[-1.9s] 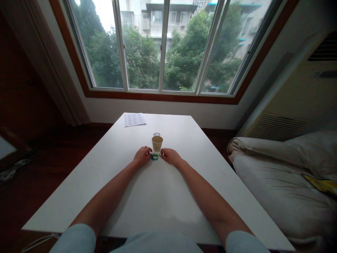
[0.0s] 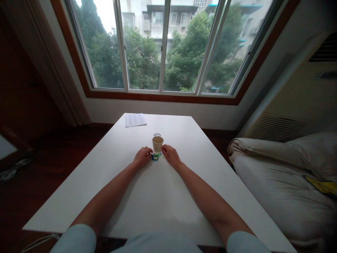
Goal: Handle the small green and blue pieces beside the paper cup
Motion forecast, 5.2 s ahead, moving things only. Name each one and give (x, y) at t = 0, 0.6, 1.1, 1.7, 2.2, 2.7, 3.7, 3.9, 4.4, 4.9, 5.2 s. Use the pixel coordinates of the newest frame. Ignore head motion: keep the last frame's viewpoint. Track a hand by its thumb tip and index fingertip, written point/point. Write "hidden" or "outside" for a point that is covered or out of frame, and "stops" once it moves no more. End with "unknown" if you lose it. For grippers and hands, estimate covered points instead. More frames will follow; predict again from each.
right hand: (163, 150)/(162, 151) (163, 150)/(162, 152) (163, 150)/(162, 150) (164, 150)/(163, 150) (165, 151)/(163, 151) (166, 149)/(163, 149) (160, 151)/(159, 141) (160, 151)/(159, 142) (163, 151)/(162, 150) (163, 160)/(161, 155) (165, 157)/(163, 157)

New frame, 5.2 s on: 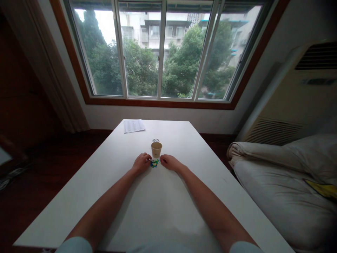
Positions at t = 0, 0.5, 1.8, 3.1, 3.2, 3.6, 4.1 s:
right hand: (163, 163)/(161, 163) (165, 164)/(164, 162) (163, 158)/(162, 159) (158, 154)/(157, 146) (158, 155)/(157, 147) (158, 155)/(157, 148) (165, 152)/(164, 147)

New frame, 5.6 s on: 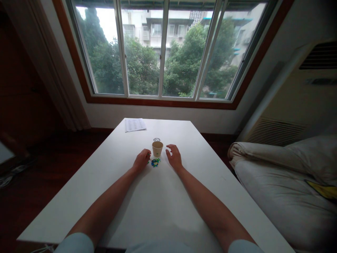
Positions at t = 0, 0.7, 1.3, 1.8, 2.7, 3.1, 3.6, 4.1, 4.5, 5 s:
left hand: (149, 155)/(151, 155) (149, 156)/(153, 155) (150, 154)/(151, 152) (151, 156)/(154, 155) (149, 149)/(152, 145) (155, 155)/(159, 146) (153, 155)/(156, 148) (148, 156)/(147, 157) (152, 160)/(149, 160) (152, 160)/(150, 160)
right hand: (168, 150)/(166, 147) (170, 149)/(168, 147) (170, 149)/(169, 147) (168, 151)/(167, 148) (166, 155)/(165, 150) (166, 154)/(164, 150) (165, 154)/(164, 151) (164, 159)/(167, 160) (164, 163)/(165, 162) (166, 163)/(165, 163)

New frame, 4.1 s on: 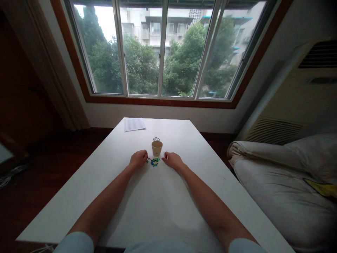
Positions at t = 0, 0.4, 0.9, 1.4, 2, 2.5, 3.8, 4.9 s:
left hand: (147, 156)/(147, 157) (151, 160)/(149, 159) (151, 160)/(149, 160) (152, 161)/(150, 160) (152, 164)/(153, 162) (150, 163)/(152, 162) (150, 162)/(152, 162) (152, 160)/(151, 162)
right hand: (163, 158)/(167, 159) (163, 163)/(165, 161) (166, 162)/(164, 163) (168, 160)/(167, 160) (162, 162)/(161, 159) (162, 160)/(161, 161) (165, 154)/(162, 154) (163, 152)/(159, 151)

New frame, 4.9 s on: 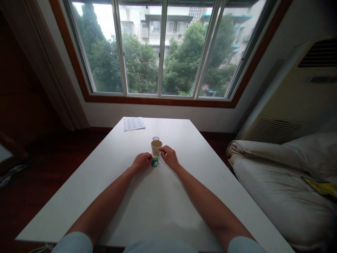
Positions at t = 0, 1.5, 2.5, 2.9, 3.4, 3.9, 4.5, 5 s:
left hand: (152, 159)/(151, 162) (157, 163)/(154, 165) (154, 159)/(153, 158) (152, 158)/(151, 154) (154, 161)/(154, 157) (155, 163)/(155, 164) (155, 161)/(156, 162) (155, 162)/(158, 160)
right hand: (162, 151)/(159, 151) (162, 158)/(160, 158) (163, 158)/(161, 157) (163, 156)/(162, 157) (165, 154)/(163, 154) (166, 152)/(165, 152) (166, 150)/(163, 150) (165, 149)/(162, 145)

